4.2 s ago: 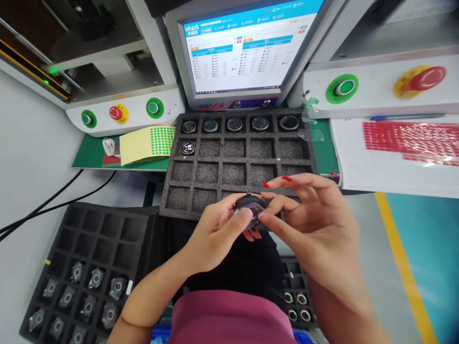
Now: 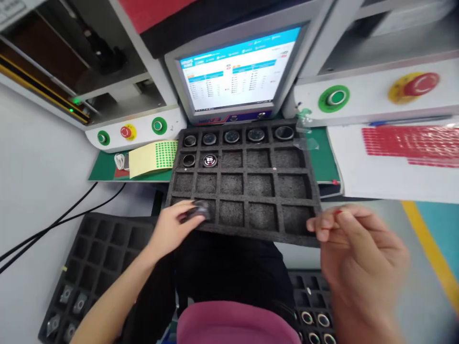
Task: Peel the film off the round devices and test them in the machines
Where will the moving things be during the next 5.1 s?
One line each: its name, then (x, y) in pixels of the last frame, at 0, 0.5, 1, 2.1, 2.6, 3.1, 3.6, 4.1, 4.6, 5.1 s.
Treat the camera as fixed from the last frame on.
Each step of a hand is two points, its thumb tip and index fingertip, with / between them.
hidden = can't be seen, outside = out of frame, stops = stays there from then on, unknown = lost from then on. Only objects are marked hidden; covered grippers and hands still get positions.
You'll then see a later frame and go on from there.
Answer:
round black smartwatch: (200, 211) (256, 173) (256, 175) (259, 174) (259, 174) (259, 174) (262, 175) (254, 199) (269, 233) (264, 230)
round black smartwatch: (186, 216) (233, 176) (232, 180) (238, 179) (231, 183) stops
clear protective film: hidden hidden hidden hidden (287, 197) (313, 190) (318, 193) stops
left hand: (201, 214)/(202, 211) (236, 180)/(236, 172) (227, 174)/(230, 178) (235, 170)/(232, 170) (285, 196)/(276, 183) (240, 188)/(245, 190) (256, 181)/(264, 173) (268, 198)/(264, 188) (270, 248)/(281, 209) (259, 241)/(278, 219)
right hand: (332, 211)/(338, 214) (332, 201)/(332, 199) (262, 172)/(262, 153) (305, 158)/(338, 139) (291, 196)/(330, 167) (314, 188)/(338, 159) (360, 176)/(379, 170) (299, 219)/(300, 225) (272, 255)/(275, 264) (267, 258)/(270, 267)

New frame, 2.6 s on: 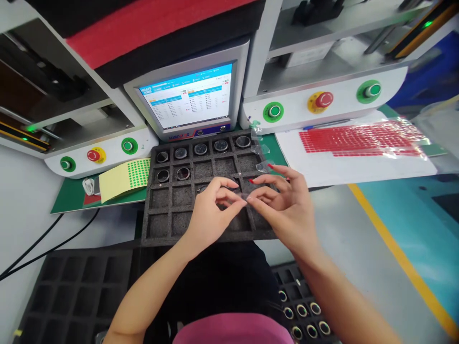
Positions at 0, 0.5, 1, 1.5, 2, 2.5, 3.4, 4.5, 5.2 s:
round black smartwatch: (227, 184) (227, 184) (230, 184) (217, 208) (226, 238) (222, 236) (216, 241) (212, 238) (206, 238)
clear protective film: (245, 202) (272, 191) (276, 193) stops
left hand: (244, 201)/(237, 191) (212, 199)/(216, 200) (227, 189)/(232, 182) (228, 206)/(228, 197) (227, 251)/(238, 214) (220, 247)/(237, 223) (224, 274)/(223, 224) (223, 267)/(219, 221) (216, 264)/(213, 221)
right hand: (248, 200)/(271, 172) (271, 189)/(286, 163) (297, 176)/(310, 168) (249, 221)/(251, 226) (231, 258)/(235, 265) (228, 261)/(231, 269) (226, 254)/(233, 267) (221, 248)/(229, 260) (207, 251)/(233, 250)

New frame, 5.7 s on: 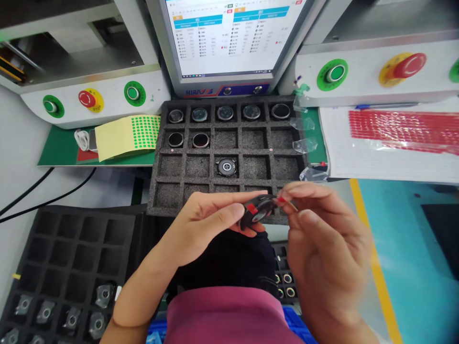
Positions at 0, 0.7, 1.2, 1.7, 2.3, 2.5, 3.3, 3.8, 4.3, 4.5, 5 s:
round black smartwatch: (258, 210) (270, 222) (273, 231) (271, 231) (271, 240) (270, 239) (201, 165) stops
round black smartwatch: (227, 166) (227, 166) (227, 166) (227, 166) (227, 166) (227, 166) (227, 166) (233, 165) (261, 191) (265, 200) (265, 206)
left hand: (253, 207)/(271, 196) (271, 229)/(275, 219) (267, 240)/(275, 225) (266, 236)/(267, 221) (261, 241)/(273, 220) (255, 244)/(270, 223) (196, 174)/(204, 163) (227, 174)/(224, 165) (258, 206)/(264, 189) (256, 216)/(269, 182) (264, 229)/(270, 177)
right hand: (297, 204)/(293, 194) (272, 221)/(264, 216) (265, 228)/(271, 234) (273, 233)/(265, 228) (291, 244)/(276, 235) (273, 241)/(276, 240) (275, 186)/(287, 183) (274, 188)/(288, 188) (258, 209)/(283, 208) (264, 212)/(289, 216) (267, 224)/(294, 228)

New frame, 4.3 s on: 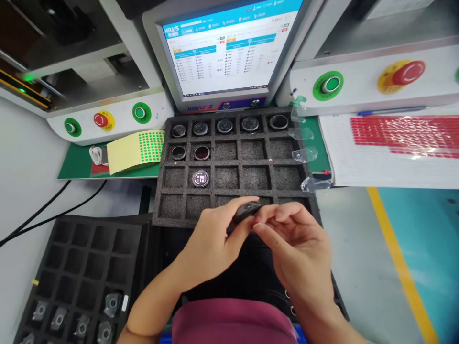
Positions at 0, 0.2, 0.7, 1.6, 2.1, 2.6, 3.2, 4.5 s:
round black smartwatch: (246, 211) (252, 219) (255, 224) (255, 225) (251, 224) (250, 223) (248, 232) (253, 242)
left hand: (255, 219)/(262, 202) (251, 230)/(264, 196) (257, 243)/(263, 192) (257, 246)/(262, 191) (256, 244)/(264, 191) (257, 245)/(267, 191) (252, 261)/(268, 198) (242, 246)/(254, 241)
right hand: (254, 223)/(277, 223) (259, 226)/(282, 231) (260, 239)/(286, 243) (253, 236)/(285, 242) (251, 233)/(280, 240) (249, 232)/(273, 235) (242, 247)/(263, 229) (248, 246)/(240, 238)

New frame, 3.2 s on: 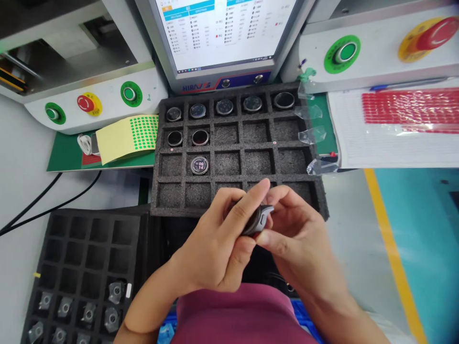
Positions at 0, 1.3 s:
round black smartwatch: (255, 219) (262, 229)
left hand: (261, 250)/(280, 179) (247, 234)/(260, 228)
right hand: (250, 235)/(270, 215) (256, 233)/(247, 226)

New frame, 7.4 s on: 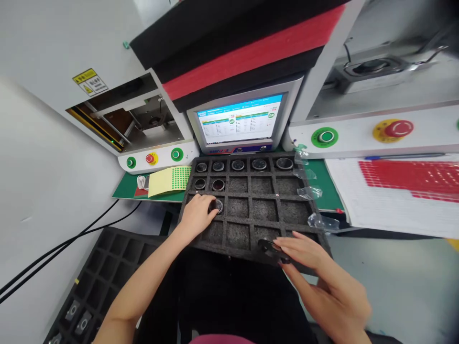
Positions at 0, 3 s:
round black smartwatch: (216, 205) (223, 153)
round black smartwatch: (273, 251) (244, 151)
left hand: (214, 208)/(216, 201) (204, 193)/(208, 189)
right hand: (285, 256)/(280, 255) (272, 183)/(269, 181)

